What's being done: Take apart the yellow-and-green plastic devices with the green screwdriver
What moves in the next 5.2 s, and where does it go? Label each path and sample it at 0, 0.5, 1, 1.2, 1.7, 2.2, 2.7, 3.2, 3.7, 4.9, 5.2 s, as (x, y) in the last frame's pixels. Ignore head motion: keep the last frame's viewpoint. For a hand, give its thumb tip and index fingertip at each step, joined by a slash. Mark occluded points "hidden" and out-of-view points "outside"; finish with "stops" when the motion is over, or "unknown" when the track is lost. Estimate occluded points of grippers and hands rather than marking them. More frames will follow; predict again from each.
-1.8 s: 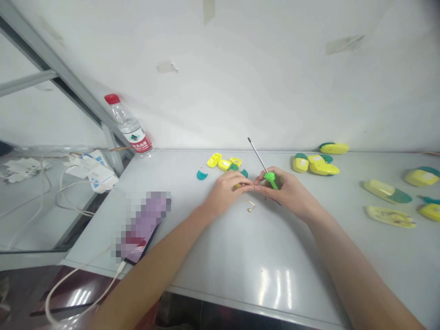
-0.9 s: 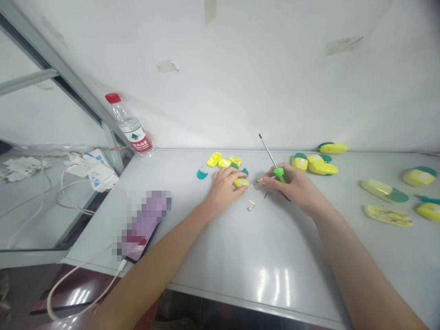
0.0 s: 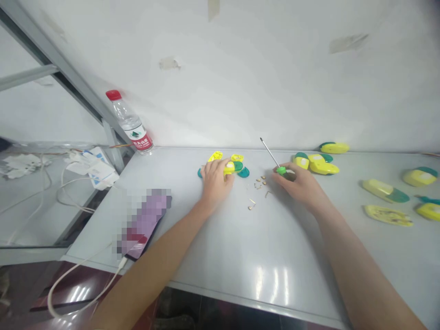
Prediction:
green-handled screwdriver: (280, 170) (277, 168) (274, 162) (274, 166) (268, 173) (267, 174) (267, 174) (268, 177) (270, 179) (265, 179) (261, 179)
yellow-and-green plastic device: (233, 167) (236, 171) (224, 162) (221, 154) (225, 159) (223, 162) (223, 164) (225, 165) (228, 166) (225, 163) (224, 164)
left hand: (228, 174)/(231, 160) (232, 176)/(234, 166) (215, 150)/(223, 161) (214, 148)/(217, 160) (224, 154)/(222, 157) (219, 152)/(226, 152) (222, 156)/(226, 152) (224, 158)/(231, 151) (229, 159)/(236, 151) (226, 154)/(233, 148) (226, 154)/(233, 149)
right hand: (271, 174)/(273, 172) (274, 172)/(276, 166) (280, 165)/(272, 162) (282, 167)/(273, 162) (275, 169)/(270, 170) (274, 169)/(270, 171) (273, 169)/(270, 172) (273, 166)/(270, 175) (273, 167)/(285, 191) (267, 175)/(278, 191) (260, 182)/(270, 192)

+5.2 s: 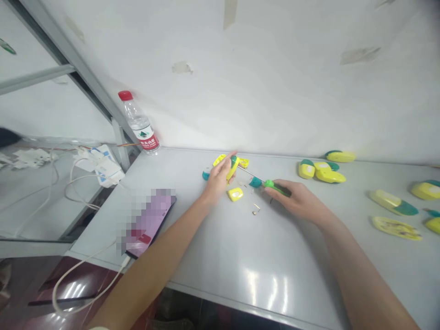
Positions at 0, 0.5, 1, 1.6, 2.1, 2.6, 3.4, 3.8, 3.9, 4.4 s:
right hand: (267, 187)/(276, 198) (272, 186)/(279, 199) (273, 188)/(273, 196) (273, 187)/(272, 183) (271, 186)/(270, 183) (271, 186)/(273, 191) (270, 187)/(270, 190) (270, 188)/(268, 189) stops

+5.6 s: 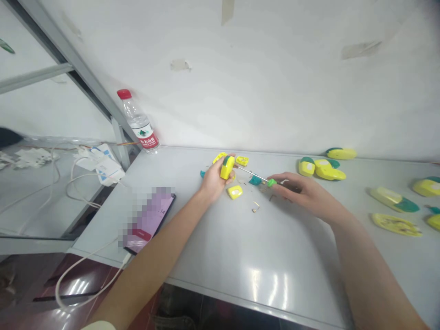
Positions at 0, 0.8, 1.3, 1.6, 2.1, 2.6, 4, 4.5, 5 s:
green-handled screwdriver: (271, 183) (270, 185) (273, 185) (275, 186) (270, 187) (271, 183) (265, 189) stops
right hand: (271, 184)/(266, 182) (272, 181)/(265, 185) (273, 179)/(276, 200) (275, 180)/(274, 197) (268, 190)/(274, 203) (271, 187)/(266, 185) (268, 184)/(272, 201) (263, 190)/(261, 188) (264, 188)/(272, 204)

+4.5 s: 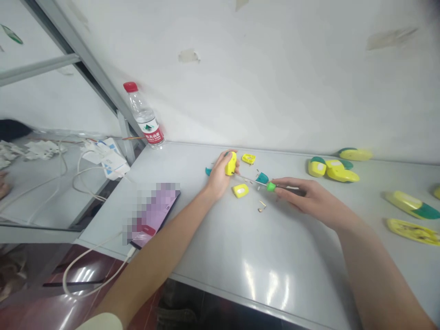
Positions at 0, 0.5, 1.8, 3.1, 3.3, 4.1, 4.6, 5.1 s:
right hand: (272, 190)/(268, 187) (273, 188)/(280, 205) (274, 191)/(268, 194) unknown

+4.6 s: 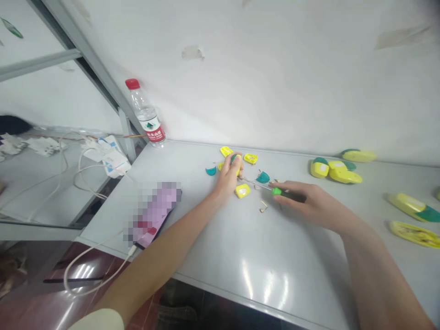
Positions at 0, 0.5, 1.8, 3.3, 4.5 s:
right hand: (275, 196)/(266, 191) (275, 197)/(271, 198) (276, 195)/(267, 189) (278, 196)/(272, 187) (285, 192)/(278, 190)

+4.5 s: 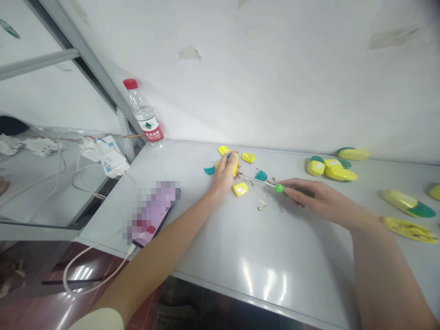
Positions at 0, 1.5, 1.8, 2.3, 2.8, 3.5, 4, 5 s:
green-handled screwdriver: (279, 188) (283, 186) (284, 181) (282, 183) (286, 184) (283, 184) (285, 181) (287, 177)
left hand: (237, 152)/(238, 155) (244, 168)/(238, 154) (237, 156)/(241, 155) (238, 154)/(247, 156) (244, 157)/(251, 152) (242, 153)/(249, 155) (242, 153)/(246, 158) (235, 149)/(242, 157)
right hand: (282, 190)/(275, 188) (287, 186)/(280, 185) (288, 182)/(282, 182) (286, 182)/(280, 185) (289, 177)/(293, 198) (284, 188)/(276, 186) (286, 186)/(280, 182) (292, 178)/(284, 178)

